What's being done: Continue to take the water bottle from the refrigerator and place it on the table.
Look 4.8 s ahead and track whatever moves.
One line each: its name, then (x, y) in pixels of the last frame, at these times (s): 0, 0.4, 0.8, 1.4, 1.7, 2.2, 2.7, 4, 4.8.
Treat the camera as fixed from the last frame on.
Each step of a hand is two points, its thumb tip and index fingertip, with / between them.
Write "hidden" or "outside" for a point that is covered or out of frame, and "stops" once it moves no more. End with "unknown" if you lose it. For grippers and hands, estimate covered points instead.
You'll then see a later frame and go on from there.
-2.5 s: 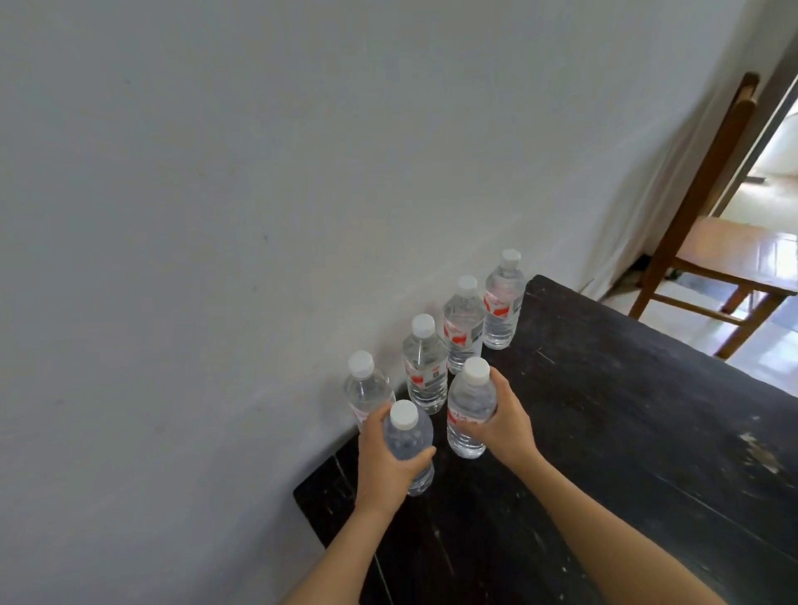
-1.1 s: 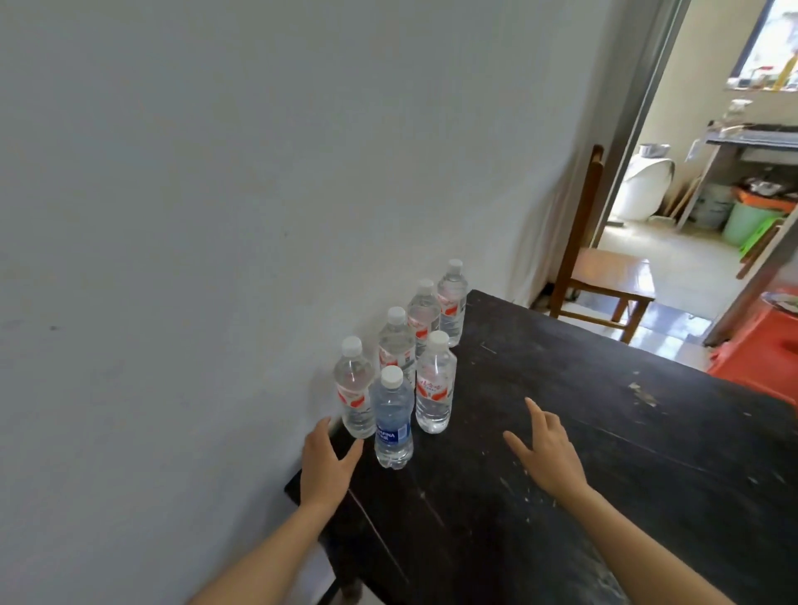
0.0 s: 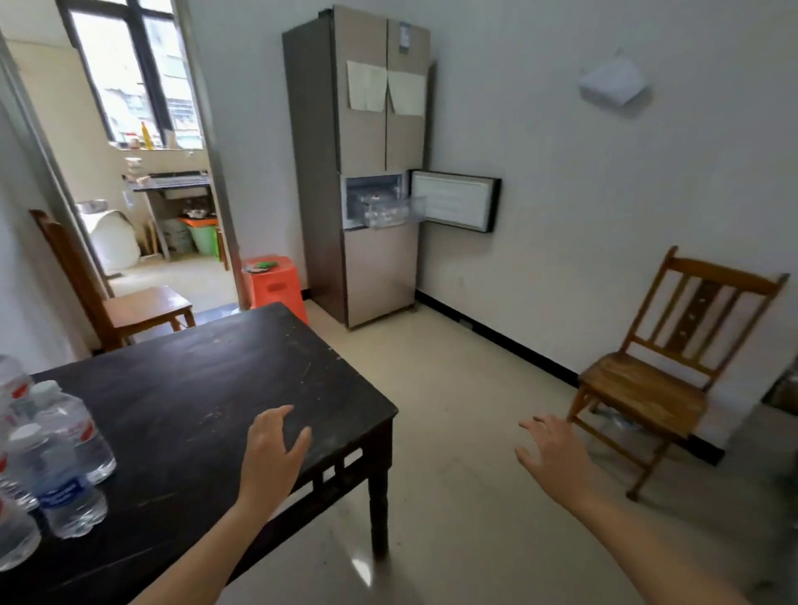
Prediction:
left hand: (306, 429)/(291, 406) (480, 425)/(462, 405) (611, 414)/(575, 364) (568, 330)/(544, 293) (605, 301)/(584, 273) (594, 279)/(574, 258) (533, 234)/(518, 219) (455, 202)/(444, 195) (447, 188)/(436, 184)
right hand: (519, 463)/(523, 438) (759, 521)/(757, 482) outside (729, 358)/(725, 326) (733, 318)/(730, 293) (674, 277)/(664, 257) (596, 232)/(591, 219) (497, 197)/(491, 189) (464, 192)/(458, 186)

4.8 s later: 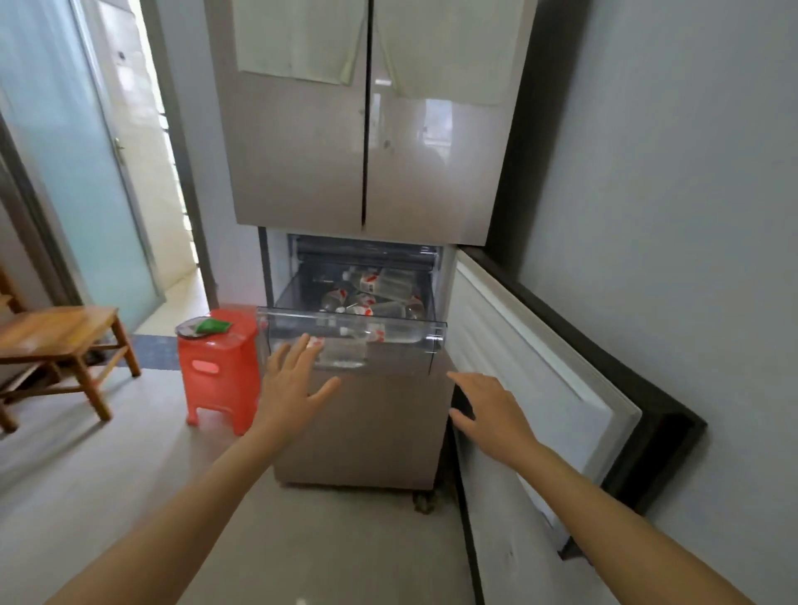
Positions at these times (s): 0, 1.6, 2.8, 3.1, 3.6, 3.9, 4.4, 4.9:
red-label water bottle: (334, 352) (334, 352) (330, 338) (329, 334) (305, 296) (299, 301) stops
red-label water bottle: (384, 331) (384, 331) (378, 333) (377, 332) (377, 334) (381, 332) (369, 307) (363, 301)
left hand: (340, 375)/(324, 340) (308, 301)/(311, 304) unknown
right hand: (447, 401)/(446, 362) (376, 302)/(375, 292) (377, 331)/(371, 320) (378, 331)/(371, 320) (375, 331)/(367, 323) (358, 334)/(362, 325) (363, 303)/(375, 289) (365, 275)/(372, 262)

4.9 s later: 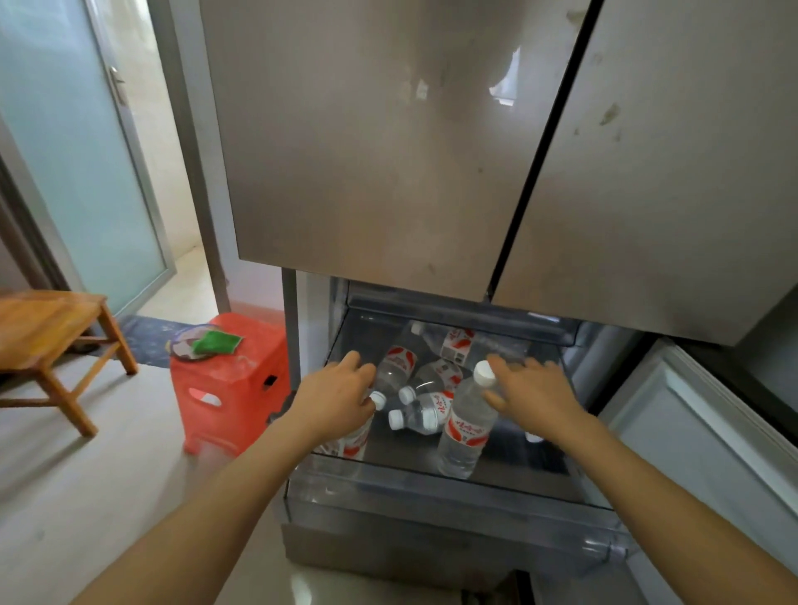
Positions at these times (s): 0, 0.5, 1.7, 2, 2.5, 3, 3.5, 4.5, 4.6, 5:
red-label water bottle: (347, 434) (345, 429) (549, 444) (619, 531) hidden hidden hidden hidden hidden hidden
red-label water bottle: (469, 423) (471, 425) outside (790, 583) outside outside hidden hidden hidden hidden
left hand: (374, 387)/(370, 373) (374, 391)/(376, 374) (586, 356)/(581, 339) (625, 417)/(633, 397) outside unknown
right hand: (481, 379)/(490, 344) (472, 390)/(470, 356) outside outside/(791, 404) outside/(647, 585) unknown

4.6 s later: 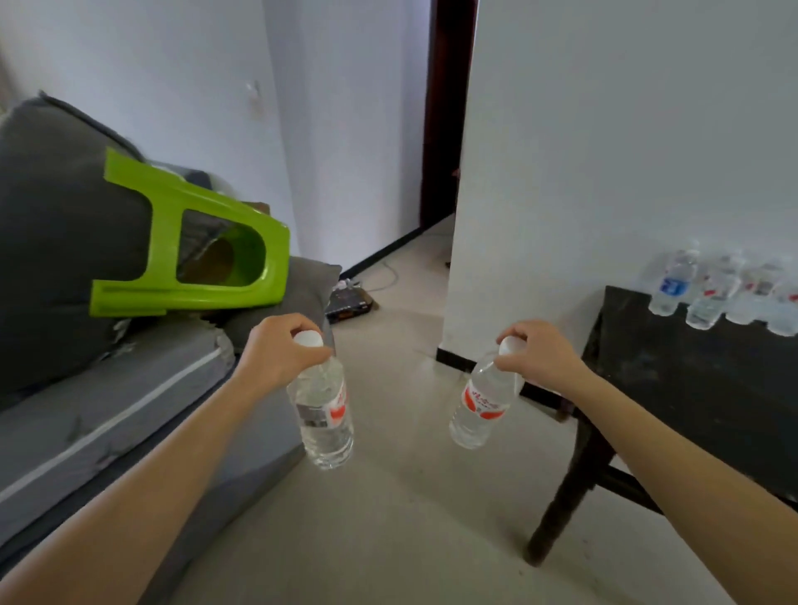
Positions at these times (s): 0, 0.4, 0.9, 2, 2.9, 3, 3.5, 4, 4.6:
red-label water bottle: (320, 404) (301, 319) (386, 259) (580, 230) (759, 265) (769, 267) (763, 287) stops
red-label water bottle: (486, 397) (421, 320) (469, 274) (634, 261) (771, 329) (773, 336) (780, 341) outside outside
left hand: (329, 351)/(322, 340) (314, 288)/(310, 277) (395, 233)/(392, 225) (596, 224)/(596, 220) (793, 253)/outside outside (786, 279)/(793, 283) (778, 279)/(792, 285) (793, 278)/outside
right hand: (492, 363)/(492, 345) (422, 283)/(425, 275) (472, 244)/(477, 230) (643, 250)/(657, 242) (786, 314)/outside (795, 316)/outside outside outside outside

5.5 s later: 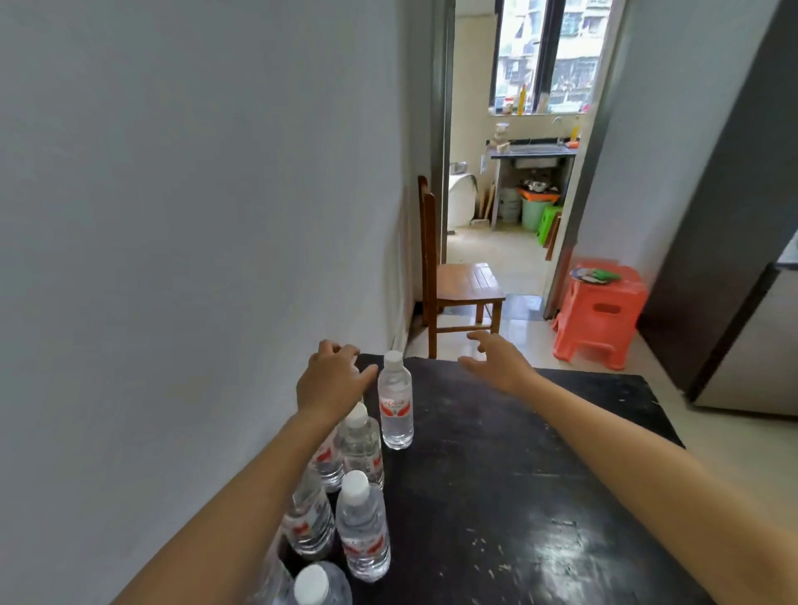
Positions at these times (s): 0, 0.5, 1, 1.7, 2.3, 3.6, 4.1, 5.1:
left hand: (377, 359)/(357, 344) (359, 369)/(338, 345) (334, 521)/(322, 461) unknown
right hand: (456, 355)/(464, 332) (467, 353)/(464, 336) (578, 566)/(576, 500) unknown

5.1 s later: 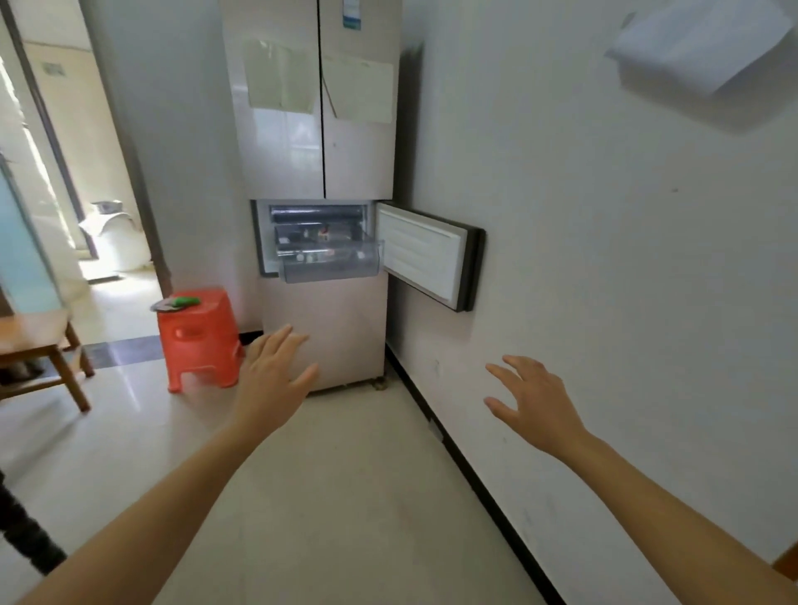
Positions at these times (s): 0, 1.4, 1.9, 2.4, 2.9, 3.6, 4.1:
left hand: (319, 360)/(303, 336) (331, 247)/(321, 237) (300, 239)/(290, 231) (301, 227)/(297, 223) (319, 228)/(313, 232) (321, 251)/(322, 248) (311, 261)/(313, 262)
right hand: (485, 393)/(487, 356) (397, 246)/(397, 235) (360, 236)/(358, 226) (354, 232)/(353, 227) (352, 240)/(351, 239) (352, 256)/(354, 253) (354, 261)/(355, 259)

